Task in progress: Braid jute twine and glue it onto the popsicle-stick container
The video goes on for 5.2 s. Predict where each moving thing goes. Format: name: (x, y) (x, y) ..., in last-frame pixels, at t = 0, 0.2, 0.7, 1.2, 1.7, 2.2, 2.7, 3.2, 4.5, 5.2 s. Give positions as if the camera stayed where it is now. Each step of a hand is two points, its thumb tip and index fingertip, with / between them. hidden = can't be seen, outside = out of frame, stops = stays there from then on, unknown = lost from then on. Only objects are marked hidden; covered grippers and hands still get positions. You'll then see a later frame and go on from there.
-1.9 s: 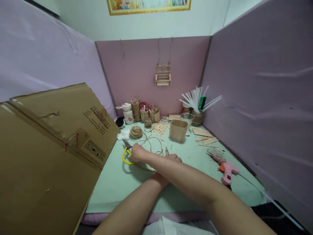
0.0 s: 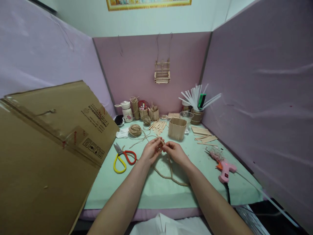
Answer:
braided jute twine: (171, 174) (172, 175) (173, 175) (171, 176) (164, 171) (162, 160) (164, 156) (159, 159) (163, 162) (167, 168)
pink hot glue gun: (225, 168) (225, 168) (225, 168) (224, 166) (221, 159) (212, 156) (220, 155) (230, 153) (227, 153) (227, 153)
popsicle-stick container: (177, 129) (177, 129) (177, 129) (177, 129) (177, 129) (177, 129) (178, 128) (177, 142) (180, 141) (180, 141)
left hand: (161, 138)/(161, 139) (161, 138)/(159, 138) (155, 137)/(154, 138) (166, 138)/(162, 139) (170, 133)/(167, 132) (168, 130)/(169, 125) (176, 125)/(176, 125) (177, 133)/(175, 132) (170, 139)/(173, 137) (178, 142)/(180, 143)
right hand: (163, 146)/(165, 150) (163, 145)/(165, 150) (161, 149)/(164, 155) (220, 163)/(227, 173) (217, 166)/(220, 168) (206, 155)/(202, 155) (214, 154)/(207, 156) (223, 154)/(213, 155) (221, 154)/(213, 155) (220, 155)/(213, 156)

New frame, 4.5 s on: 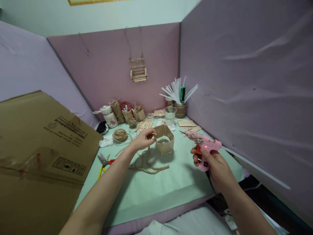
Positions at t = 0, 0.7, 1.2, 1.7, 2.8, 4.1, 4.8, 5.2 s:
braided jute twine: (149, 166) (153, 171) (148, 174) (148, 175) (149, 178) (151, 177) (150, 168) (164, 175)
pink hot glue gun: (205, 146) (206, 146) (206, 147) (204, 148) (200, 150) (200, 150) (201, 149) (194, 156)
popsicle-stick container: (164, 140) (164, 140) (149, 143) (150, 143) (163, 150) (161, 149) (160, 146) (160, 146)
left hand: (154, 140)/(157, 138) (162, 142)/(164, 142) (134, 134)/(134, 134) (137, 135)/(137, 135) (157, 148)/(158, 148) (158, 155)/(158, 145) (156, 148)/(156, 141) (158, 159)/(158, 153)
right hand: (201, 147)/(195, 149) (201, 148)/(195, 150) (201, 149)/(195, 152) (198, 150)/(192, 153) (196, 150)/(190, 153) (195, 149)/(189, 153) (195, 150)/(189, 153) (190, 161)/(187, 164)

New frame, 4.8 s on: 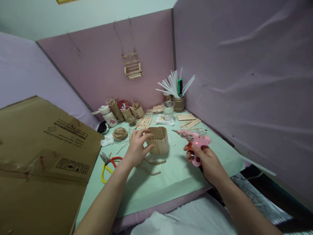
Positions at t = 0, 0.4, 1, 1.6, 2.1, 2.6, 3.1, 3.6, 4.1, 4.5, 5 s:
braided jute twine: (149, 163) (162, 170) (158, 173) (153, 171) (152, 169) (151, 169) (151, 169) (152, 169) (154, 170) stops
pink hot glue gun: (197, 142) (191, 149) (190, 152) (187, 151) (178, 143) (176, 142) (176, 142) (178, 143) stops
left hand: (154, 144)/(154, 137) (155, 154)/(156, 148) (157, 142)/(160, 141) (154, 135)/(154, 136) (151, 131)/(153, 132) (152, 131)/(153, 132) (152, 131)/(153, 132) (154, 131)/(155, 132) (156, 131)/(157, 131) stops
right hand: (192, 144)/(187, 147) (188, 155)/(185, 158) (186, 158)/(182, 157) (182, 157)/(179, 156) (174, 149)/(171, 147) (173, 148)/(170, 147) (173, 148)/(170, 147) (175, 149)/(172, 149) (176, 149)/(175, 149) stops

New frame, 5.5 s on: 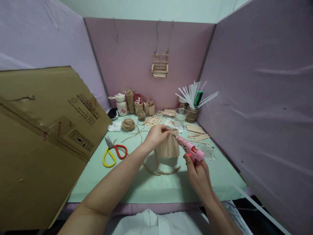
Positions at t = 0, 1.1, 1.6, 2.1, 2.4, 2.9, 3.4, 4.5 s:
braided jute twine: (157, 168) (157, 168) (158, 168) (158, 168) (160, 165) (163, 170) (167, 174) (157, 169)
pink hot glue gun: (192, 150) (194, 151) (194, 151) (198, 151) (209, 146) (206, 157) (209, 156) (209, 156)
left hand: (169, 131)/(171, 132) (170, 131)/(171, 132) (170, 131)/(171, 132) (170, 132)/(171, 132) (172, 132)/(174, 133) (163, 142)/(164, 138) (168, 152)/(168, 151) (168, 143)/(169, 143)
right hand: (186, 154)/(184, 154) (188, 154)/(185, 154) (188, 155)/(185, 149) (192, 156)/(193, 152) (207, 152)/(209, 149) (211, 161)/(214, 154) (172, 153)/(173, 154) (177, 148)/(177, 150)

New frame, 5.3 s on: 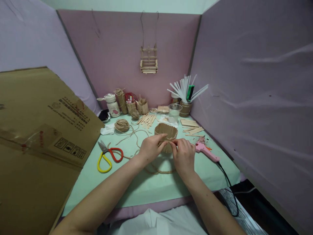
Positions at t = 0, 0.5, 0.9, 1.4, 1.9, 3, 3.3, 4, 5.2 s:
left hand: (166, 142)/(168, 135) (167, 141)/(168, 137) (167, 141)/(168, 137) (166, 141)/(168, 138) (166, 142)/(168, 137) (164, 140)/(167, 134) (164, 139)/(167, 137) (167, 143)/(168, 134) (169, 142)/(168, 143)
right hand: (172, 142)/(172, 144) (171, 142)/(172, 144) (172, 144)/(175, 144) (175, 152)/(173, 137) (171, 142)/(169, 137) (169, 141)/(169, 140) (169, 141)/(170, 140) (171, 143)/(170, 138) (169, 141)/(171, 141)

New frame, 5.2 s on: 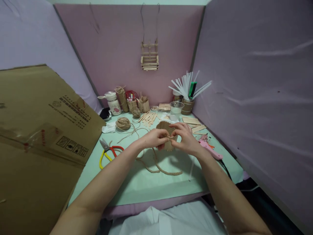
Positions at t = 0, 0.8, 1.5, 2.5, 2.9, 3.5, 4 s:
braided jute twine: (157, 164) (156, 164) (156, 165) (158, 161) (160, 167) (159, 168) (161, 175)
popsicle-stick container: (166, 136) (166, 136) (167, 135) (167, 136) (164, 137) (156, 137) (158, 140)
left hand: (171, 140)/(169, 142) (170, 140)/(169, 141) (167, 143)/(171, 133) (162, 133)/(163, 135) (154, 136)/(153, 139) (152, 126)/(153, 134) (148, 134)/(153, 134)
right hand: (171, 139)/(172, 139) (171, 140)/(172, 140) (173, 143)/(172, 133) (173, 145)/(180, 123) (168, 134)/(172, 119) (159, 132)/(156, 123) (158, 150)/(161, 144)

